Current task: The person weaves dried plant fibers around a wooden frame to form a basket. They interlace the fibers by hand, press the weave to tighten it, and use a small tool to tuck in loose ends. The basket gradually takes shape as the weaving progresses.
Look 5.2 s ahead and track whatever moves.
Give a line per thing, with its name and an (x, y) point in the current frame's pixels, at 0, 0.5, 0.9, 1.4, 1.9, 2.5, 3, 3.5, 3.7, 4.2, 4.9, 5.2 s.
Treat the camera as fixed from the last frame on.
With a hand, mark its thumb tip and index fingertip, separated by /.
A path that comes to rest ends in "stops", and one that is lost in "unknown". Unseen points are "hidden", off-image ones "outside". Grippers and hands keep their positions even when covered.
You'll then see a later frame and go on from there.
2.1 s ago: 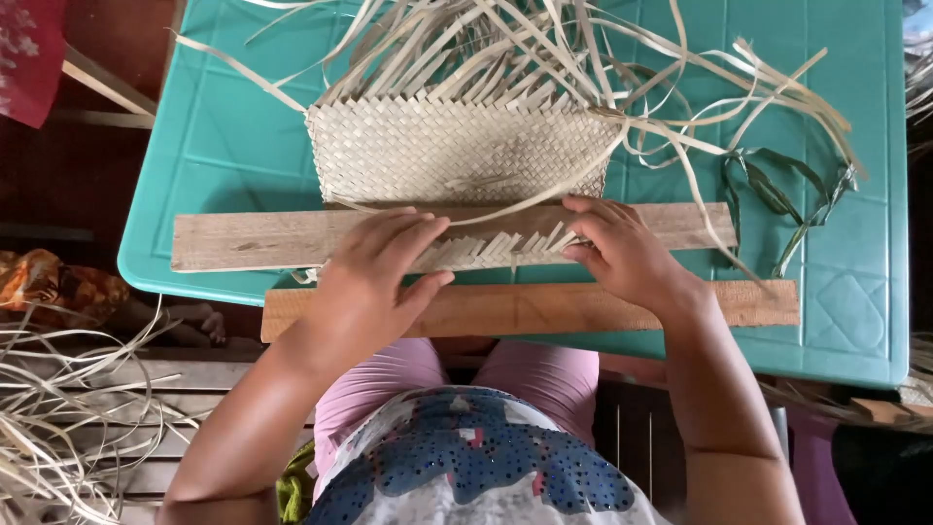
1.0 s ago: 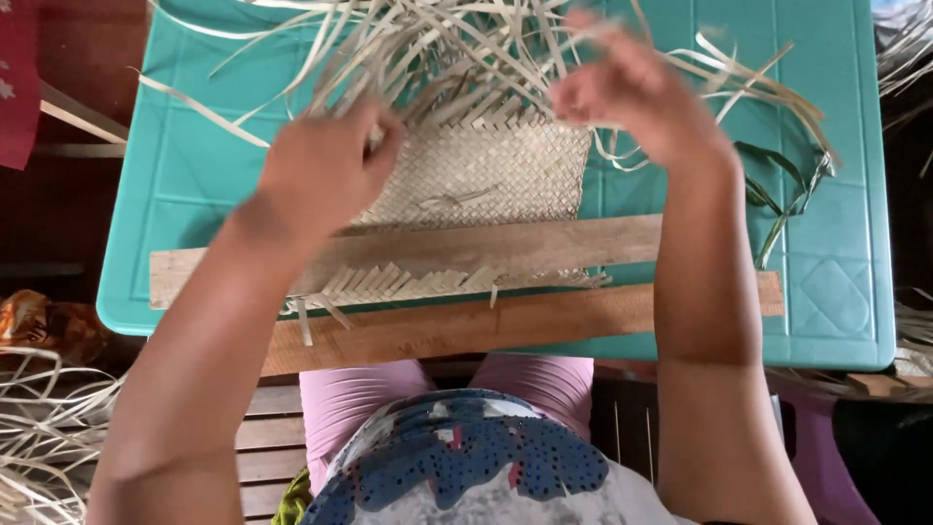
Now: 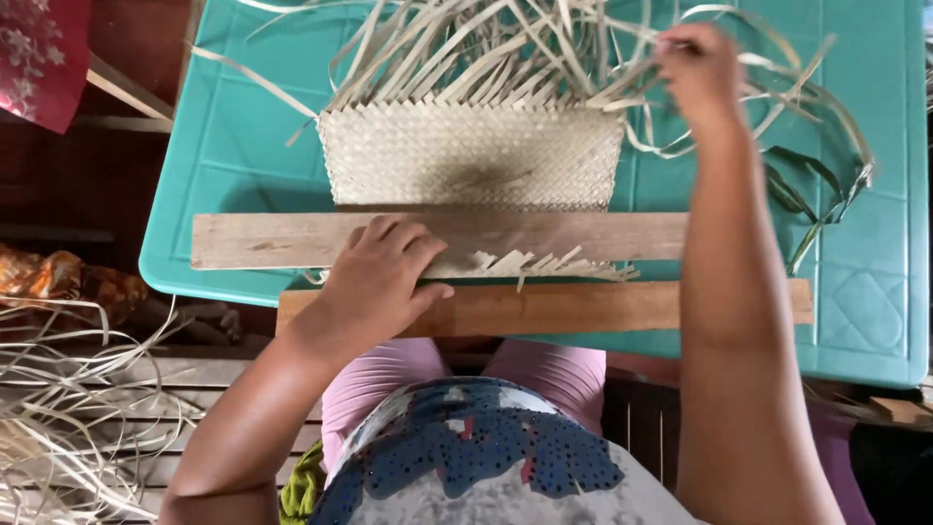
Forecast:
left hand: (451, 287)/(441, 245) (390, 275)/(363, 211) (335, 244)/(339, 231) (355, 277)/(346, 236) (384, 280)/(357, 263) (387, 270)/(353, 248) (533, 340)/(525, 266) (528, 326)/(520, 240) (527, 323)/(519, 242) (499, 311)/(502, 238) (489, 275)/(482, 196) (484, 283)/(481, 192)
right hand: (658, 49)/(657, 43) (594, 278)/(599, 255) (618, 261)/(609, 217) (629, 246)/(610, 192) (598, 279)/(608, 248) (595, 219)/(612, 204) (594, 224)/(611, 208) (599, 227)/(614, 206) (594, 239)/(595, 214) (542, 279)/(528, 242) (527, 258)/(533, 223) (522, 265)/(532, 221)

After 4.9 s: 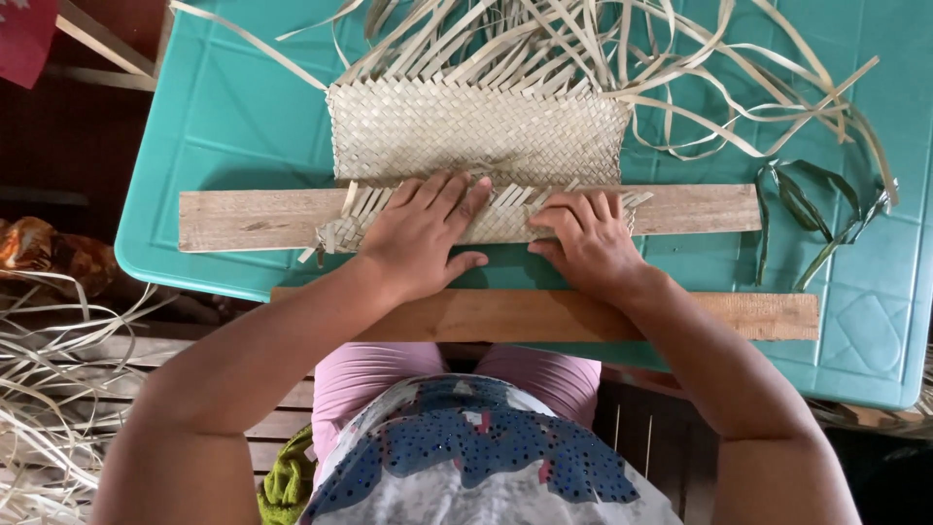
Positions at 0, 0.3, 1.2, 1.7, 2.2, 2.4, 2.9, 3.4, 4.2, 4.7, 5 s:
woven palm-leaf mat with loose strands: (478, 153) (476, 152) (476, 144) (478, 139) (479, 136) (479, 132) stops
pale wooden slat: (472, 214) (468, 216) (478, 193) (475, 177) (475, 169) (475, 162) (475, 151) (476, 142) stops
left hand: (489, 261)/(485, 182) (483, 269)/(485, 178) (486, 219)/(465, 183) (495, 209)/(476, 162) (490, 196)/(469, 152) (490, 191)/(466, 147) (493, 185)/(473, 121) (499, 176)/(471, 112) (482, 180)/(468, 112) (468, 167)/(468, 113) (486, 179)/(470, 105)
right hand: (527, 246)/(535, 212) (522, 253)/(533, 210) (524, 218)/(538, 178) (537, 182)/(550, 167) (535, 191)/(540, 146) (534, 193)/(543, 143) (533, 190)/(534, 122) (529, 185)/(520, 113) (535, 177)/(527, 121) (536, 128)/(529, 111) (545, 188)/(538, 114)

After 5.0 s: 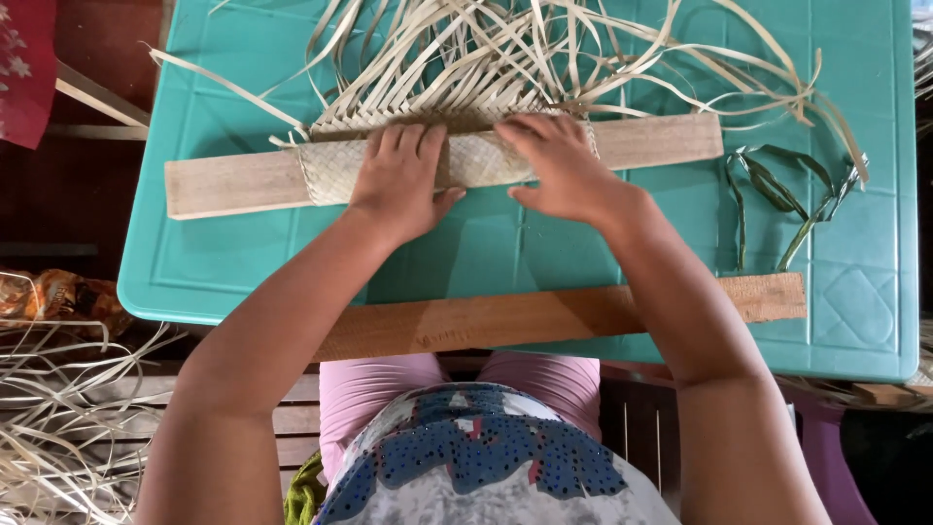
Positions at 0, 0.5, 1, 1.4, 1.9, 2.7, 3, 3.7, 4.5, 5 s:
woven palm-leaf mat with loose strands: (455, 149) (459, 156) (447, 178) (446, 184) (446, 185) (451, 179) (449, 174) stops
pale wooden slat: (446, 162) (448, 179) (452, 234) (454, 237) (453, 236) (450, 223) (450, 222) (453, 211) stops
left hand: (462, 195)/(439, 128) (446, 212)/(437, 153) (445, 269)/(456, 209) (465, 360)/(462, 307) (455, 327)/(451, 300) (434, 320)/(430, 298) (431, 249)/(423, 231) (411, 217)/(382, 202) (465, 262)/(474, 219) (459, 276)/(469, 212)
right hand: (519, 198)/(504, 130) (541, 206)/(543, 142) (553, 260)/(554, 210) (570, 271)/(582, 262) (542, 259)/(535, 191) (593, 295)/(582, 207) (586, 266)/(604, 230) (581, 192)/(589, 179) (495, 273)/(491, 209) (500, 274)/(499, 204)

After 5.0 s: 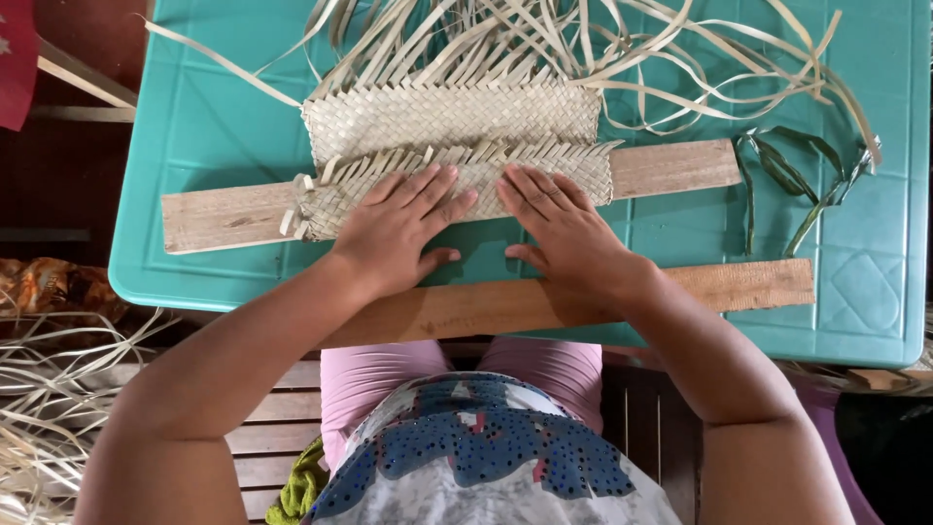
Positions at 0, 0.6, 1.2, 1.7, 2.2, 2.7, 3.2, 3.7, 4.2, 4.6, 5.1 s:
pale wooden slat: (453, 193) (450, 194) (448, 193) (451, 189) (451, 174) (452, 153) (449, 148) (455, 191) stops
left hand: (461, 258)/(471, 192) (440, 251)/(462, 198) (416, 238)/(400, 159) (413, 225)/(411, 168) (417, 202)/(417, 168) (434, 163)/(419, 148) (436, 173)/(416, 147) (434, 228)/(434, 174) (447, 233)/(436, 168) (459, 232)/(438, 153) (461, 235)/(443, 143)
right hand: (503, 256)/(502, 184) (500, 251)/(501, 178) (496, 243)/(503, 167) (502, 213)/(507, 160) (529, 187)/(514, 156) (518, 170)/(521, 131) (517, 167)/(519, 124) (522, 215)/(514, 167) (566, 224)/(561, 148) (577, 223)/(581, 148) (580, 221)/(581, 151)

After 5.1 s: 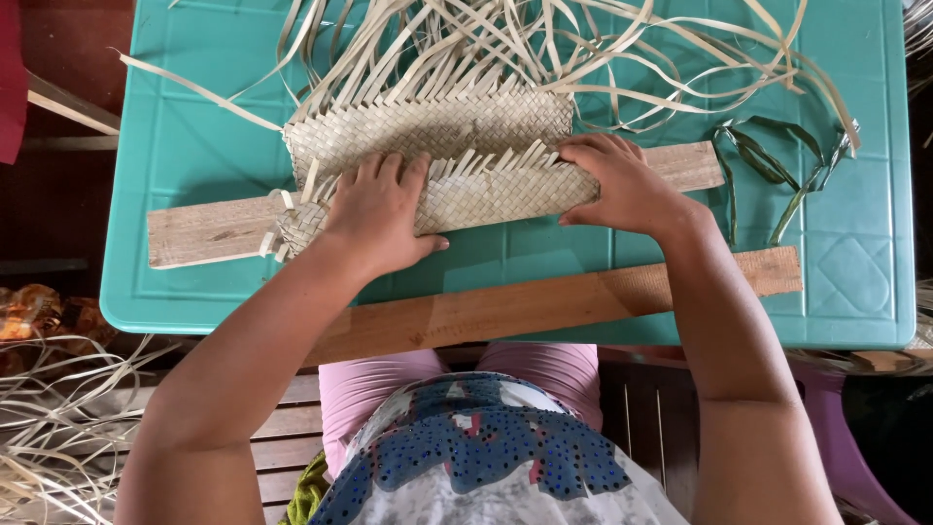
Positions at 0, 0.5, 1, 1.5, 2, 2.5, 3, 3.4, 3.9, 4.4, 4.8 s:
woven palm-leaf mat with loose strands: (437, 165) (436, 167) (437, 166) (435, 167) (433, 164) (435, 161) (435, 147) (432, 146) (433, 142) (437, 171) (438, 164)
pale wooden slat: (437, 201) (436, 204) (437, 203) (435, 204) (435, 201) (438, 196) (429, 168) (426, 155) (415, 148) (434, 172) (429, 168)
left hand: (443, 247)/(420, 158) (462, 254)/(473, 201) (466, 251)/(473, 209) (464, 243)/(471, 203) (464, 222)/(457, 180) (455, 227)/(445, 166) (428, 177)/(424, 154) (397, 184)/(403, 128) (399, 174)/(404, 121) (407, 185)/(419, 127) (400, 197)/(451, 133)
right hand: (561, 226)/(558, 156) (567, 182)/(563, 143) (579, 128)/(576, 116) (574, 132)/(578, 111) (506, 211)/(493, 189) (512, 204)/(487, 173) (501, 184)/(499, 149) (497, 179)/(488, 122) (497, 166)/(474, 95) (485, 152)/(466, 120) (487, 153)/(477, 131)

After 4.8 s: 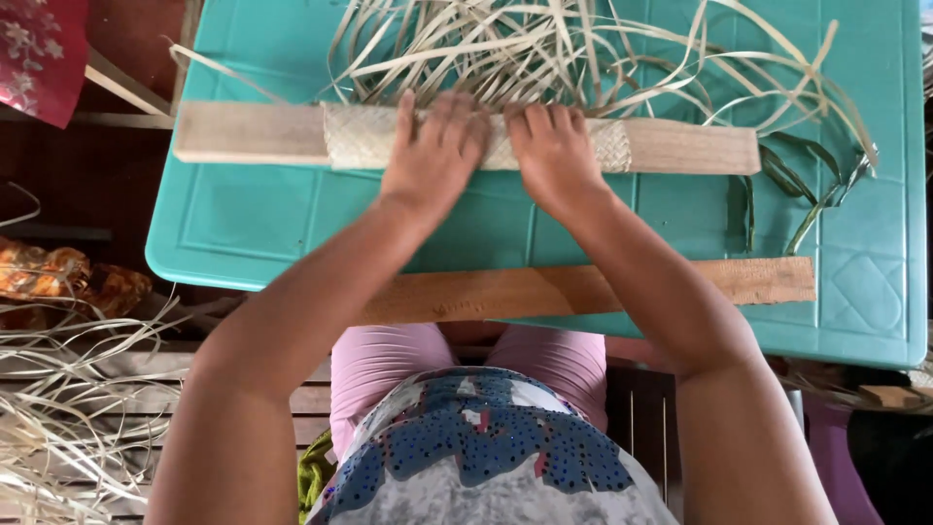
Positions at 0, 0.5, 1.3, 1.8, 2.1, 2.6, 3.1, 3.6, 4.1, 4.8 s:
woven palm-leaf mat with loose strands: (478, 139) (476, 128) (474, 135) (501, 148) (505, 149) (501, 153) (500, 152) (492, 152) (497, 158) (498, 158)
pale wooden slat: (469, 141) (446, 122) (430, 145) (502, 161) (513, 159) (490, 164) (489, 161) (481, 160) (487, 166) (488, 165)
left hand: (438, 168)/(494, 109) (420, 120)/(427, 140) (398, 157)/(405, 138) (350, 133)/(342, 113) (378, 154)/(352, 132) (344, 129)/(361, 143) (358, 129)/(356, 143) (358, 134)/(344, 143) (385, 210)/(383, 155) (407, 206)/(402, 168)
right hand: (526, 131)/(518, 109) (545, 128)/(527, 96) (494, 144)/(464, 110) (496, 132)/(483, 135) (510, 149)/(481, 134) (445, 179)/(463, 145) (380, 181)/(408, 153) (371, 164)/(401, 157) (396, 195)/(406, 160) (469, 206)/(457, 135)

